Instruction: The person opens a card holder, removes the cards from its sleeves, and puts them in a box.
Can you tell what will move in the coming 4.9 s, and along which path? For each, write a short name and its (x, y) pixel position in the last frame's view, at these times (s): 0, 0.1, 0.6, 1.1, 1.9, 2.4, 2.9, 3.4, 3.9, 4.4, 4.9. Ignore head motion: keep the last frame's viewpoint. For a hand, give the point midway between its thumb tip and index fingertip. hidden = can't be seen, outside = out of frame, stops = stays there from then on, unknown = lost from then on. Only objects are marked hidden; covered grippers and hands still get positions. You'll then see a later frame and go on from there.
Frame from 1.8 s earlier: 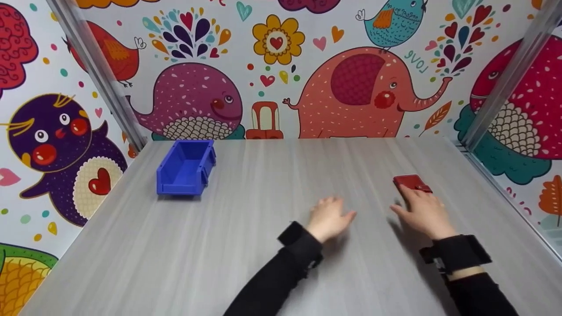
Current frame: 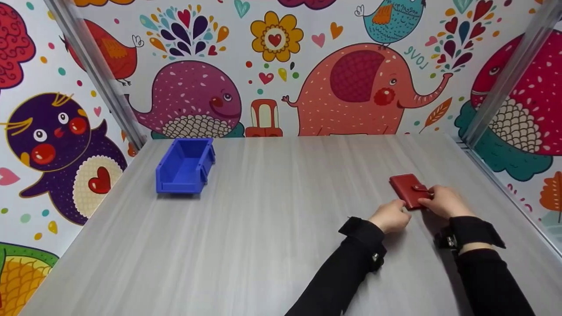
red leather card holder: (412, 191) (410, 192) (410, 195) (407, 197) (381, 189) (352, 189) (332, 188) (318, 194) (312, 196) stops
right hand: (426, 201) (425, 202) (423, 208) (419, 211) (390, 202) (360, 200) (340, 201) (328, 205) (322, 208) (325, 210) (326, 211)

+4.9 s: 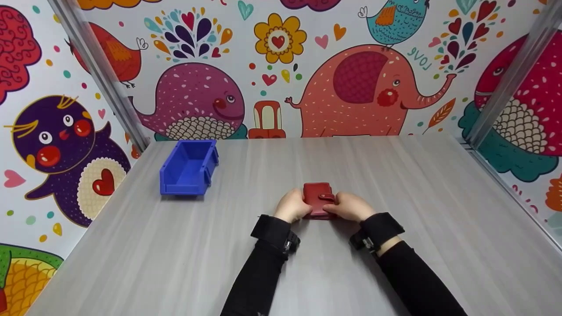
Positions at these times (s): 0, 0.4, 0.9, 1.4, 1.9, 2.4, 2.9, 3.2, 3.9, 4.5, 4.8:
right hand: (331, 213) (332, 213) (333, 209) (327, 201) (323, 202) (326, 200) (327, 199) (326, 199) (327, 198) (333, 195) (339, 194)

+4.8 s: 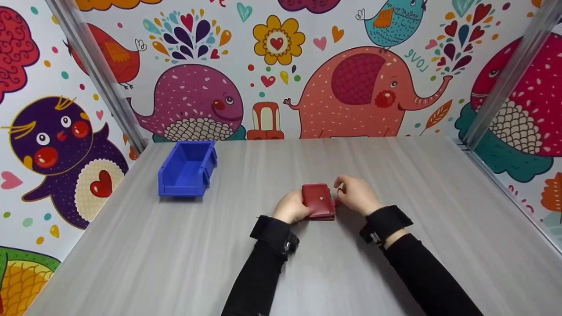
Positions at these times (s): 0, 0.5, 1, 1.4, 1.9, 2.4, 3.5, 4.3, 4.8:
left hand: (309, 211) (310, 211) (309, 212) (308, 212) (308, 212) (309, 212) (326, 213) stops
right hand: (338, 194) (346, 198) (348, 202) stops

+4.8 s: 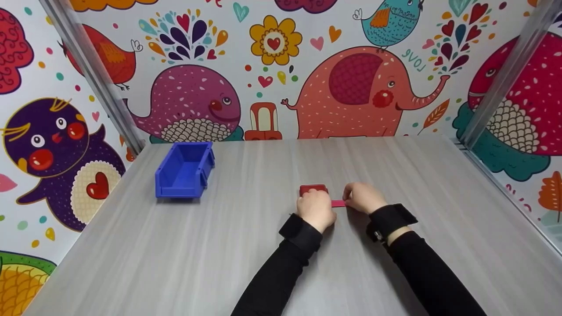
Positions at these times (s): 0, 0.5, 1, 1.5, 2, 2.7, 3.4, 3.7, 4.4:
red leather card holder: (316, 200) (316, 199) (318, 201) (316, 202) (314, 204) (310, 203) (305, 203) stops
left hand: (326, 211) (325, 209) (320, 203) (313, 199) (306, 197) (294, 200) (280, 205) (273, 208) (272, 211)

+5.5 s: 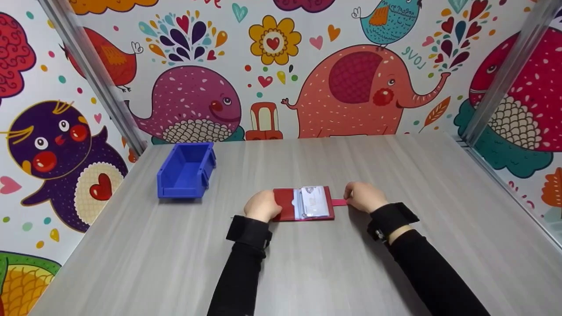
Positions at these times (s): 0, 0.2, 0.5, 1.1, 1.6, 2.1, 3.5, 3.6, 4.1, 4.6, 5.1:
left hand: (276, 209) (276, 209) (275, 209) (276, 209) (276, 209) (275, 208) (279, 206) (280, 205) (290, 207) (300, 206) (299, 210)
right hand: (348, 203) (348, 203) (347, 203) (339, 199) (329, 201) (325, 205) stops

